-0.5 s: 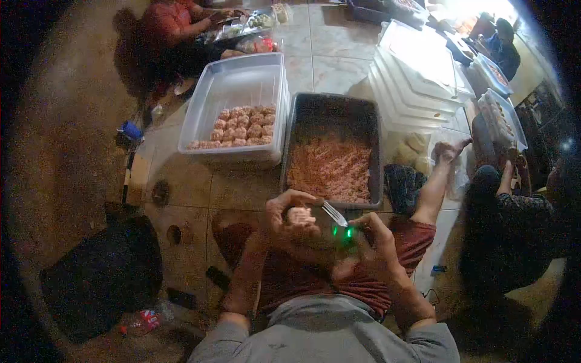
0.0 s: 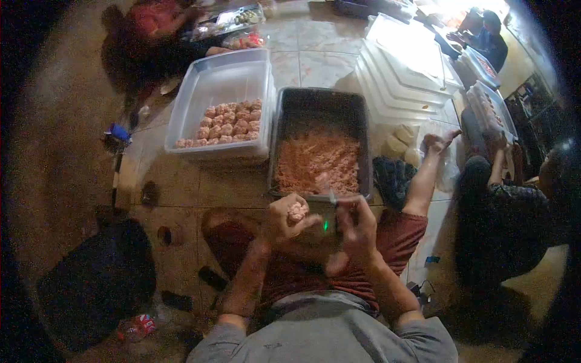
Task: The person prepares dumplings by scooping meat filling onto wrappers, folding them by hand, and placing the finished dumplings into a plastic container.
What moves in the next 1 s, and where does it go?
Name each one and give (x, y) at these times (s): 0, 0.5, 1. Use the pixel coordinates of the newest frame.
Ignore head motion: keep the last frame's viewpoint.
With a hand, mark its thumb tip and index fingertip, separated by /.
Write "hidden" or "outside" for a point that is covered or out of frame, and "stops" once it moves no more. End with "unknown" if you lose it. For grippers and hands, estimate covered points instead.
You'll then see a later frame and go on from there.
meat-filled dumpling: (298, 212) (307, 211) (179, 119)
small metal filling spatula: (333, 198) (320, 214) (346, 196)
left hand: (315, 223)/(306, 210) (312, 222)/(310, 208) (193, 120)/(185, 113)
right hand: (337, 213)/(339, 209) (344, 227)/(344, 220) (361, 211)/(361, 208)

